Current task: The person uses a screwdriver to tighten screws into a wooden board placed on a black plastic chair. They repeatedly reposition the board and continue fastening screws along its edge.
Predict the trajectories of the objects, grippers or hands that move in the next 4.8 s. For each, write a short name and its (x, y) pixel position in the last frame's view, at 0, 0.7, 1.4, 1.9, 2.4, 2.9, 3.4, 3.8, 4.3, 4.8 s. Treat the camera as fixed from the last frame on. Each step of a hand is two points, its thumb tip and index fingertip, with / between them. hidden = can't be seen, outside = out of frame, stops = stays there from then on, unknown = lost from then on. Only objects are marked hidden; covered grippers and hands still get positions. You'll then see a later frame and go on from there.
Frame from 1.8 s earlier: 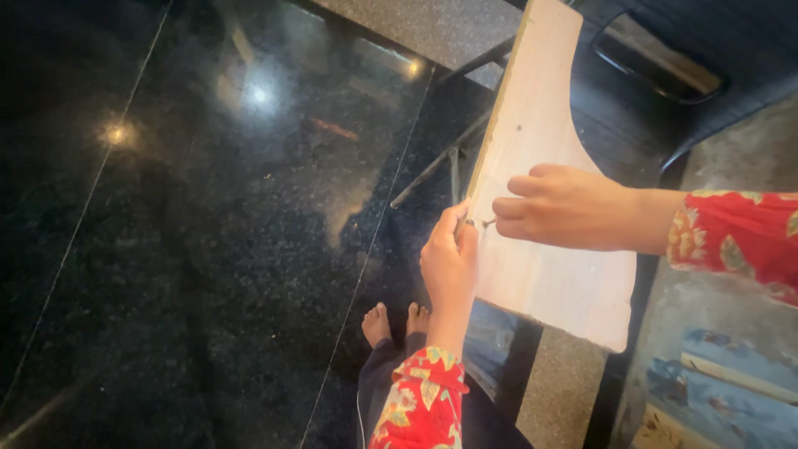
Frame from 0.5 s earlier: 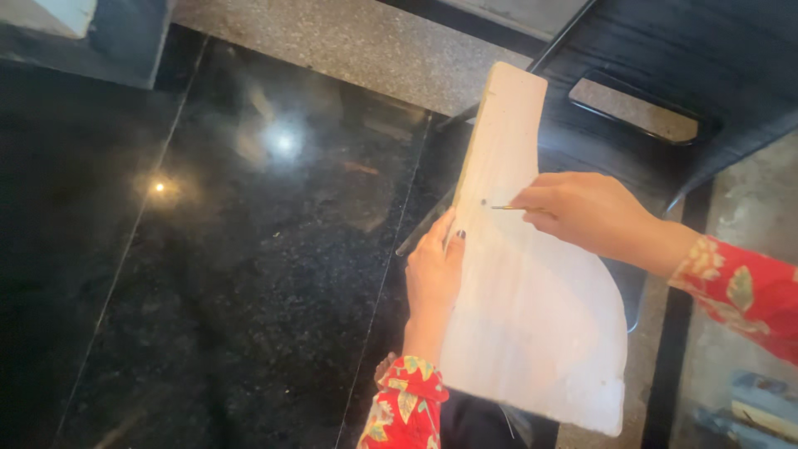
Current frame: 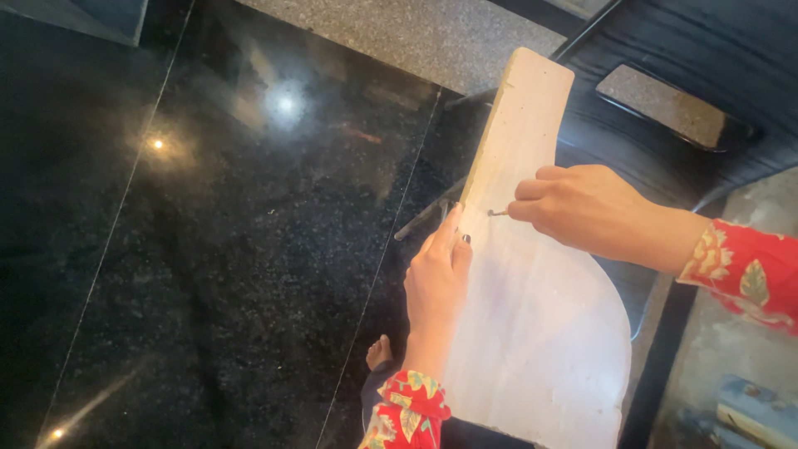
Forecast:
small yellow-handled screwdriver: (505, 212) (500, 208) (496, 210) (491, 206) (502, 209) (510, 212) (501, 213) (494, 213) (627, 257) (592, 292)
curved light wooden board: (530, 272) (525, 267) (522, 269) (522, 261) (524, 269) (532, 271) (529, 274) (528, 269) (521, 274) (504, 271)
left hand: (463, 242)/(457, 206) (460, 241)/(453, 207) (458, 240)/(453, 207) (457, 238)/(452, 205) (460, 238)/(453, 207) (466, 239)/(458, 207) (462, 240)/(455, 209) (459, 239)/(452, 208) (448, 239)/(436, 218) (444, 238)/(430, 222)
right hand: (544, 225)/(521, 218) (549, 218)/(508, 209) (532, 221)/(511, 212) (519, 212)/(514, 205) (510, 207)/(513, 218) (512, 225)/(514, 207) (512, 227)/(517, 225) (503, 219)/(514, 225) (601, 255)/(603, 237) (576, 289)/(562, 281)

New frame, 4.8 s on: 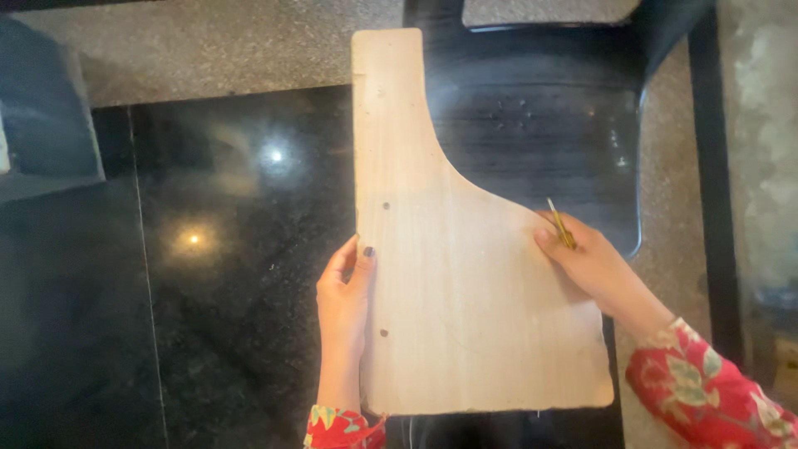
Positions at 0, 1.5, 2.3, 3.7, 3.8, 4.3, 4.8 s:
small yellow-handled screwdriver: (561, 227) (626, 223) (631, 228) (499, 217) (501, 216) (537, 202) (567, 296)
curved light wooden board: (455, 249) (428, 254) (389, 273) (439, 247) (438, 243) (459, 242) (439, 254)
black plastic chair: (536, 77) (508, 86) (502, 85) (531, 80) stops
left hand: (371, 252)/(363, 237) (374, 255)/(360, 263) (339, 274)/(321, 292) (381, 249)/(353, 260) (379, 250)/(353, 261) (393, 255)/(384, 259) (380, 336)/(355, 283)
right hand: (538, 234)/(531, 227) (621, 228)/(622, 223) (618, 222)/(616, 222) (493, 225)/(486, 188) (493, 225)/(487, 188) (523, 201)/(522, 178) (539, 297)/(564, 257)

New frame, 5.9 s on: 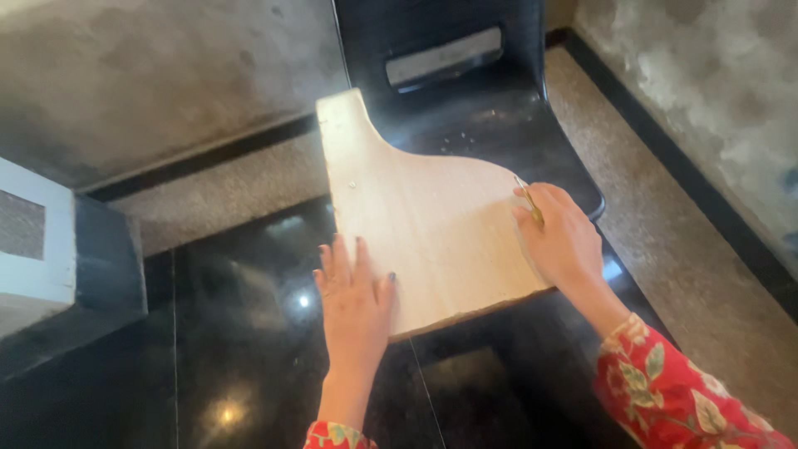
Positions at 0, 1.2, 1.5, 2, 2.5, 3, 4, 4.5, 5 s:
small yellow-handled screwdriver: (532, 206) (529, 274) (512, 275) (510, 251) (499, 264) (496, 285) (499, 280) (550, 161) (508, 148)
curved light wooden board: (418, 224) (432, 243) (430, 245) (436, 224) (442, 232) (442, 227) (427, 249) (434, 219) (409, 175)
left hand: (387, 276)/(355, 239) (433, 333)/(416, 281) (423, 322)/(424, 281) (421, 295)/(427, 253) (421, 298)/(429, 258) (418, 305)/(426, 267) (417, 310)/(419, 272) (390, 244)/(374, 206) (362, 218)/(349, 211)
right hand: (520, 211)/(521, 193) (511, 320)/(519, 254) (523, 294)/(519, 256) (519, 276)/(527, 245) (508, 278)/(521, 254) (497, 289)/(513, 270) (483, 316)/(513, 261) (525, 185)/(555, 178) (507, 160)/(516, 147)

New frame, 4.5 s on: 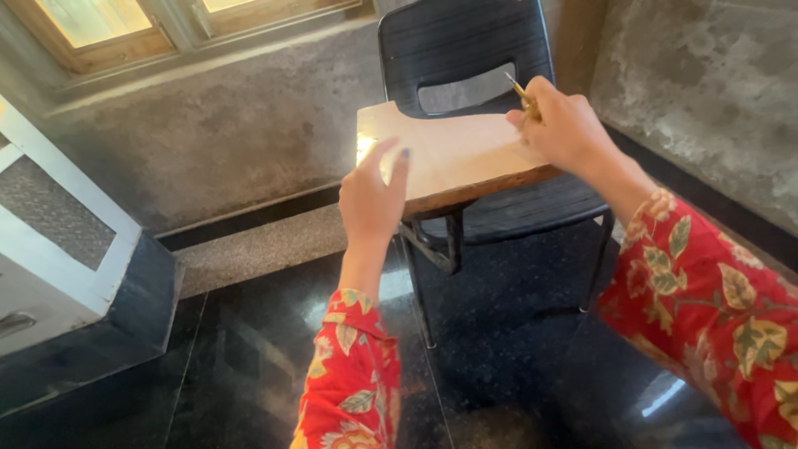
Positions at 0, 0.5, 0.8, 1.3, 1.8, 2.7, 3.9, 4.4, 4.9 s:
small yellow-handled screwdriver: (525, 96) (506, 142) (507, 147) (521, 167) (471, 144) (458, 170) (409, 202) (402, 209) (402, 218)
curved light wooden board: (443, 152) (427, 166) (421, 161) (432, 180) (436, 197) (430, 196) (438, 192) (438, 188) (435, 184)
left hand: (407, 163)/(396, 144) (388, 196)/(378, 198) (377, 188)/(370, 193) (382, 207)/(376, 220) (376, 207)/(380, 226) (389, 193)/(383, 212) (388, 232)/(409, 240) stops
right hand: (509, 114)/(535, 117) (506, 149)/(513, 143) (508, 149)/(515, 146) (518, 169)/(523, 161) (467, 147)/(468, 144) (457, 171)/(453, 170) (414, 200)/(411, 205) (409, 203)/(414, 205) (409, 206)/(417, 209)

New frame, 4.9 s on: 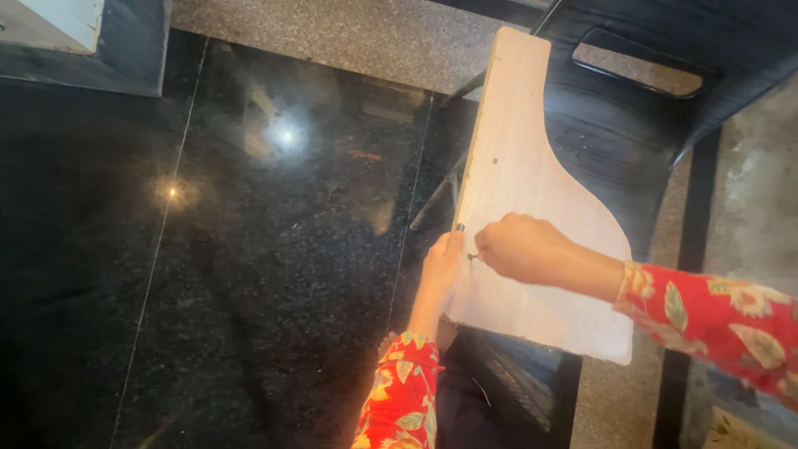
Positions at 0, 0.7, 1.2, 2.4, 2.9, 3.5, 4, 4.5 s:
small yellow-handled screwdriver: (476, 256) (536, 205) (501, 149) hidden (496, 155) (597, 216) (618, 222) (602, 307)
curved light wooden board: (536, 210) (527, 218) (530, 215) (526, 216) (527, 215) (521, 229) (524, 233) (509, 217)
left hand: (458, 232)/(464, 240) (461, 222)/(453, 218) (471, 173)/(457, 165) (469, 174)/(457, 168) (467, 176)/(454, 171) (460, 187)/(450, 181) (468, 189)/(441, 169) (534, 255)/(505, 189)
right hand: (493, 255)/(497, 258) (531, 220)/(528, 206) (527, 150)/(520, 148) (506, 156)/(509, 154) (502, 156)/(509, 159) (589, 225)/(591, 214) (608, 227)/(610, 214) (591, 314)/(584, 297)

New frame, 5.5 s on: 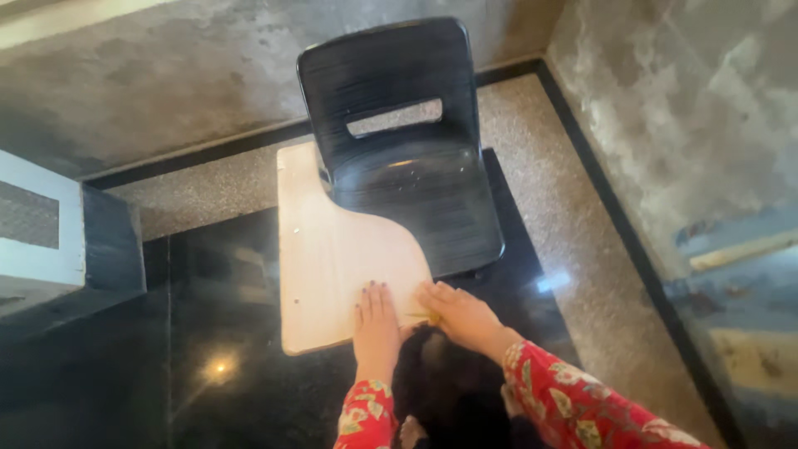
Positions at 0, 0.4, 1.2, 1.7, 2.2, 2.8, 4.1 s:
small yellow-handled screwdriver: (426, 314) (482, 302) (533, 259) (529, 264) (538, 259) (539, 262) (521, 219)
left hand: (416, 326)/(382, 284) (420, 322)/(392, 290) (424, 331)/(407, 303) (408, 319)/(372, 318) (386, 325)/(351, 341) (391, 316)/(344, 324) (430, 298)/(391, 291)
right hand: (432, 322)/(419, 295) (489, 310)/(475, 287) (534, 268)/(527, 253) (527, 272)/(521, 257) (534, 267)/(529, 254) (537, 271)/(531, 257) (519, 226)/(512, 215)

